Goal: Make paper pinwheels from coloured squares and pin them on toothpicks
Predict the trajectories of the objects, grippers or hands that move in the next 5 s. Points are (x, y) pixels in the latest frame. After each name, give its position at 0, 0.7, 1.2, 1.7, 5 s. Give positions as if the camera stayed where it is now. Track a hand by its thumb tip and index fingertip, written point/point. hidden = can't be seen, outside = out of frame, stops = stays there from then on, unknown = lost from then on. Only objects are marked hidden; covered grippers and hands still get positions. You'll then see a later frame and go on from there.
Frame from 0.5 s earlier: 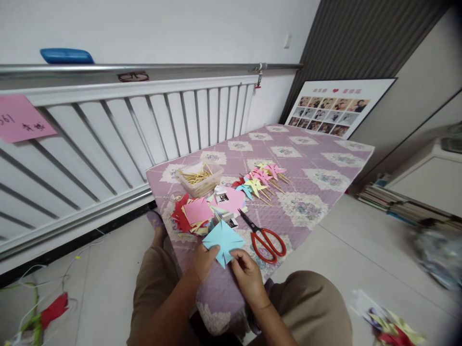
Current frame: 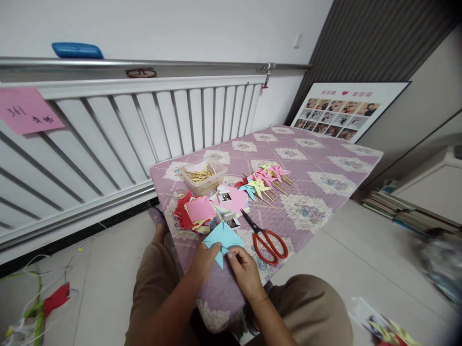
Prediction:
light blue paper square: (223, 239) (224, 240) (224, 239) (222, 251) (211, 240)
right hand: (228, 253)/(228, 257) (230, 247)/(230, 254) (230, 247)/(230, 254) (242, 244)/(235, 243) (217, 250)/(217, 257)

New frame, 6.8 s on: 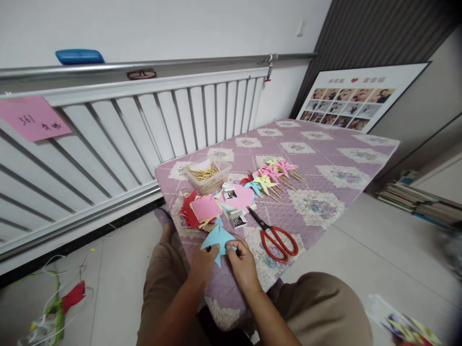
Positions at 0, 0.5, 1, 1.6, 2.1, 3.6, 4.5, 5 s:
light blue paper square: (219, 239) (221, 242) (219, 243) (218, 243) (218, 242) (218, 240) (220, 245) (225, 255)
right hand: (228, 245)/(226, 247) (231, 247)/(228, 248) (227, 249)/(224, 251) (225, 248)/(224, 252) (226, 248)/(225, 252) (225, 250)/(227, 257) (228, 240)/(230, 234) (223, 258)/(221, 257)

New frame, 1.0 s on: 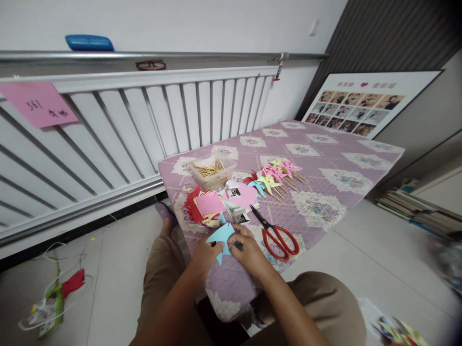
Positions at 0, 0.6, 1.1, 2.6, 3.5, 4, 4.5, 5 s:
light blue paper square: (222, 238) (221, 238) (221, 238) (221, 235) (223, 241) (229, 250) (233, 249) (238, 243)
right hand: (231, 245)/(227, 246) (229, 244)/(227, 247) (229, 244)/(228, 247) (228, 246)/(230, 252) (232, 236)/(234, 231) (227, 253)/(225, 252) (230, 252)/(229, 251) (236, 244)/(234, 243)

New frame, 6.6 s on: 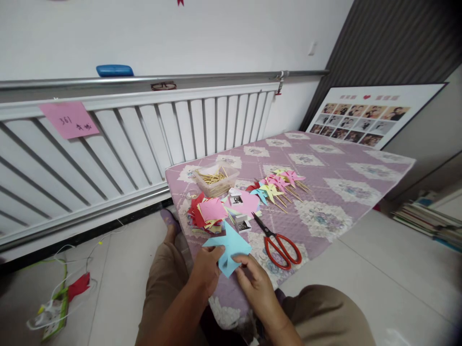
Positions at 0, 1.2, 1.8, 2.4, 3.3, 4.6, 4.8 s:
light blue paper square: (230, 247) (234, 252) (232, 249) (235, 268) (239, 268) (231, 259) (230, 258)
left hand: (229, 246)/(228, 243) (234, 253)/(234, 255) (231, 250)/(231, 255) (233, 264)/(232, 268) (236, 271)/(236, 278) (229, 262)/(226, 272) (228, 261)/(226, 270)
right hand: (237, 267)/(232, 261) (239, 256)/(241, 269) (241, 259)/(241, 261) (257, 274)/(249, 269) (247, 268)/(252, 277) (237, 261)/(238, 243) (235, 259)/(240, 228)

